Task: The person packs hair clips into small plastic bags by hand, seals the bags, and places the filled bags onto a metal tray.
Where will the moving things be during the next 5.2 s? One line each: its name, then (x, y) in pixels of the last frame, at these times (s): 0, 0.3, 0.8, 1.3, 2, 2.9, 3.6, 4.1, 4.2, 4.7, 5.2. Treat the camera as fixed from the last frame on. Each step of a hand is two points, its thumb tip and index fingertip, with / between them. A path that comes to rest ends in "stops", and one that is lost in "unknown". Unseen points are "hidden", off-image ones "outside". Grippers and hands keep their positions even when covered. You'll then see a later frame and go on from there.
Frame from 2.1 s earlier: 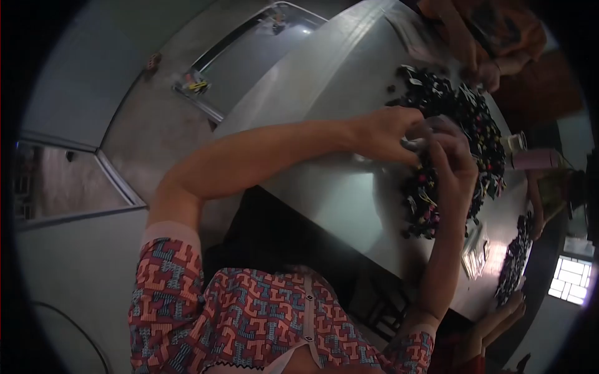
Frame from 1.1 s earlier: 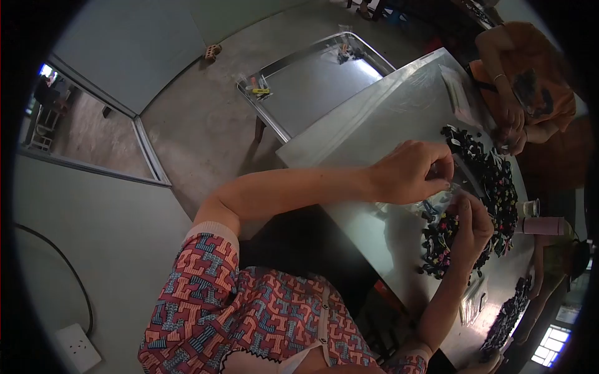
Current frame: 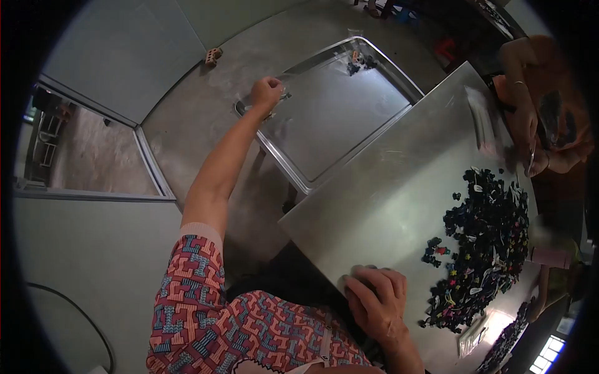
small clear plastic bag: hidden hidden hidden hidden (480, 335) (468, 269) (468, 265) (468, 271) (469, 274) (465, 275) (461, 275)
left hand: (281, 86)/(279, 85) (269, 75)/(255, 62) (379, 107)/(385, 83) (459, 182)/(465, 170) (456, 188)/(464, 180) (483, 253)/(467, 268) (466, 261)/(472, 235) (458, 271)/(475, 245) (460, 275)/(477, 248) (443, 284)/(481, 254) (438, 283)/(479, 259)
right hand: (354, 292)/(351, 279) (356, 292)/(352, 279) (362, 297)/(363, 287) (487, 333)/(490, 332) (480, 339)/(477, 338) (450, 286)/(460, 291) (465, 289)/(481, 287) (467, 287)/(477, 287) (467, 289)/(476, 289) (447, 298)/(466, 292) (439, 299)/(451, 297)

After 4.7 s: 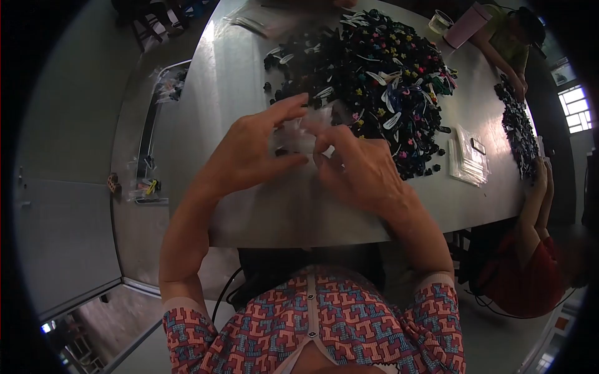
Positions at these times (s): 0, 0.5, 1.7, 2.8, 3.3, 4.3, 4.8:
small clear plastic bag: (307, 130) (309, 132) (299, 115) (306, 118) (306, 115) (296, 108) (299, 108)
dark snap hair clip: hidden hidden (391, 84) (325, 110) (307, 125) hidden hidden
left hand: (299, 159)/(303, 98) (300, 162)/(314, 101) (301, 144)/(304, 96) (316, 153)/(318, 105) (314, 153)/(317, 103) (310, 145)/(310, 104) (308, 145)/(309, 103)
right hand: (325, 163)/(322, 139) (320, 172)/(316, 160) (391, 84)/(389, 81) (331, 117)/(335, 105) (324, 124)/(318, 117) (390, 102)/(389, 94) (384, 108)/(381, 97)

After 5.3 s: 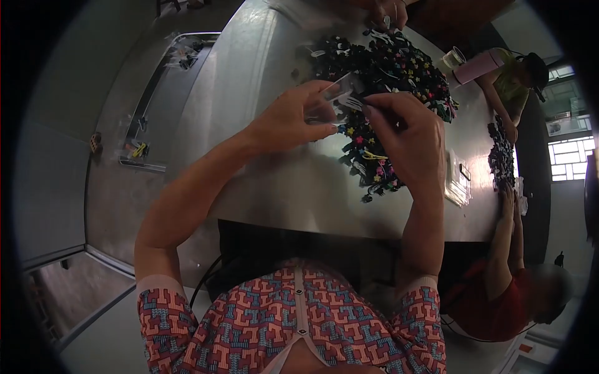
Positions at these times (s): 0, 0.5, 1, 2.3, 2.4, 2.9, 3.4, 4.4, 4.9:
small clear plastic bag: (331, 99) (331, 97) (327, 95) (330, 98) (330, 97) (331, 99) (332, 108) (335, 100) (264, 47)
white snap hair clip: (350, 102) (324, 112) hidden hidden hidden hidden hidden hidden hidden
small black hair clip: hidden hidden hidden (363, 116) (365, 115) (372, 112) (349, 111) hidden hidden
left hand: (331, 131)/(339, 93) (331, 130)/(332, 89) (329, 127)/(334, 85) (328, 128)/(337, 92) (329, 128)/(337, 92) (329, 127)/(337, 92) (331, 134)/(337, 95) (337, 131)/(333, 93) (266, 36)/(267, 28)
right hand: (371, 112)/(374, 104) (385, 105)/(384, 92) (391, 116)/(387, 106) (365, 116)/(362, 116) (368, 113)/(365, 113) (377, 108)/(369, 108) (355, 107)/(353, 105) (355, 112)/(352, 105) (367, 106)/(363, 98)

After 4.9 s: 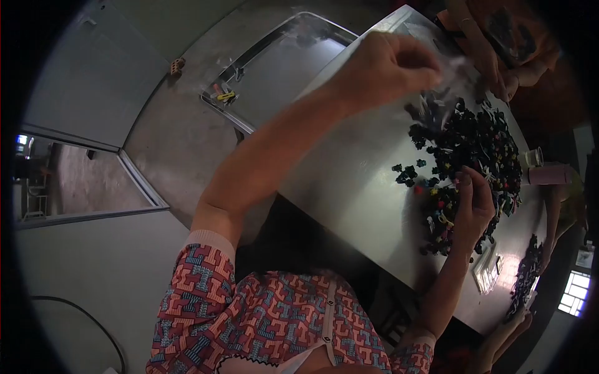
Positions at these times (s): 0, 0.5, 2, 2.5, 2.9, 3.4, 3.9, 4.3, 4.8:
small clear plastic bag: (440, 95) (251, 65) (259, 79) stops
small clear plastic bag: hidden hidden hidden (494, 262) (494, 261) (503, 269) (457, 167) (452, 182) (461, 181)
left hand: (437, 82)/(437, 74) (248, 57)/(247, 57) (447, 161)/(456, 150) (459, 182)/(466, 173) (456, 187)/(462, 180) (465, 194)/(463, 191) (452, 174)/(453, 176) (455, 187)/(455, 167) (455, 202)/(472, 167)
right hand: (466, 178)/(466, 168) (458, 183)/(458, 175) (492, 259)/(496, 260) (496, 268)/(494, 265) (500, 270)/(498, 268) (510, 268)/(514, 261) (443, 212)/(452, 205) (470, 200)/(482, 191) (464, 199)/(472, 196)

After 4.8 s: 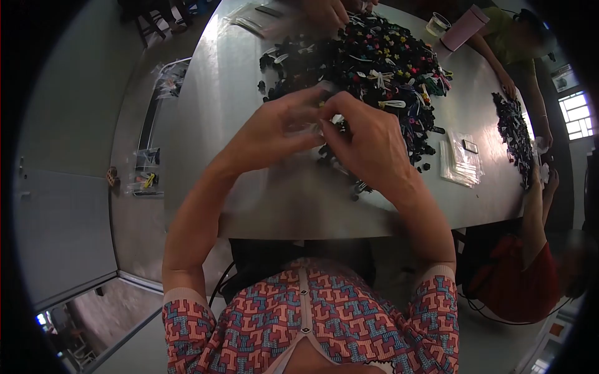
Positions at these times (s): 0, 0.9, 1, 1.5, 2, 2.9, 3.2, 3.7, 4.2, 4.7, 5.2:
small clear plastic bag: (311, 114) (312, 127) (309, 125) (313, 131) (312, 122) (309, 122) (311, 117) (313, 121) (316, 119) (316, 115) (313, 121)
dark snap hair clip: hidden hidden hidden hidden hidden (407, 126) (415, 129) (323, 121) hidden hidden hidden
black snap hair clip: hidden hidden hidden hidden hidden hidden hidden hidden hidden (387, 115) (319, 121)
left hand: (320, 137)/(323, 89) (310, 165)/(332, 109) (308, 164)/(330, 105) (319, 160)/(336, 109) (313, 158)/(335, 105) (312, 151)/(328, 105) (311, 150)/(330, 105) (317, 152)/(333, 105) (315, 151)/(332, 104) stops
right hand: (327, 127)/(334, 117) (321, 152)/(316, 143) (320, 155)/(320, 149) (335, 159)/(322, 151) (411, 129)/(409, 117) (413, 133)/(416, 128) (414, 132)/(417, 128) (336, 131)/(336, 116) (388, 122)/(384, 109) (396, 121)/(396, 112) (340, 119)/(337, 110)

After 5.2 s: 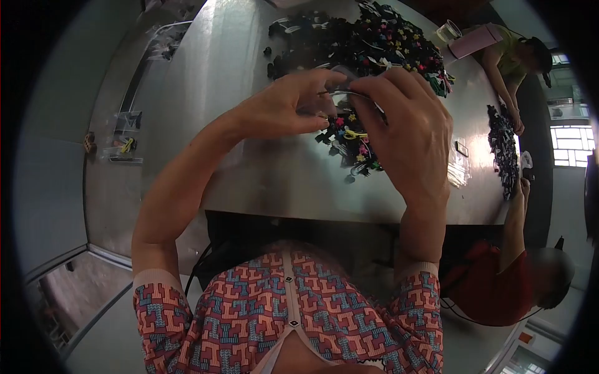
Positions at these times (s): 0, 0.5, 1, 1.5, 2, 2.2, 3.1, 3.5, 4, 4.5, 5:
small clear plastic bag: (324, 93) (323, 93) (327, 94) (327, 88) (329, 87) (329, 86) (319, 89) (325, 86) (307, 99) (124, 73) (129, 128)
left hand: (325, 121)/(345, 81) (321, 125)/(345, 83) (324, 124)/(343, 87) (321, 122)/(346, 77) (320, 118)/(343, 75) (321, 118)/(344, 77) (320, 119)/(341, 81) (323, 119)/(344, 77) (310, 88)/(316, 81) (105, 64)/(106, 52) (128, 124)/(127, 122)
right hand: (363, 94)/(362, 83) (353, 95)/(353, 79) (358, 93)/(362, 82) (377, 104)/(376, 93) (386, 106)/(386, 100) (377, 117)/(376, 108) (338, 92)/(340, 76) (340, 98)/(337, 84) (345, 93)/(339, 83) stops

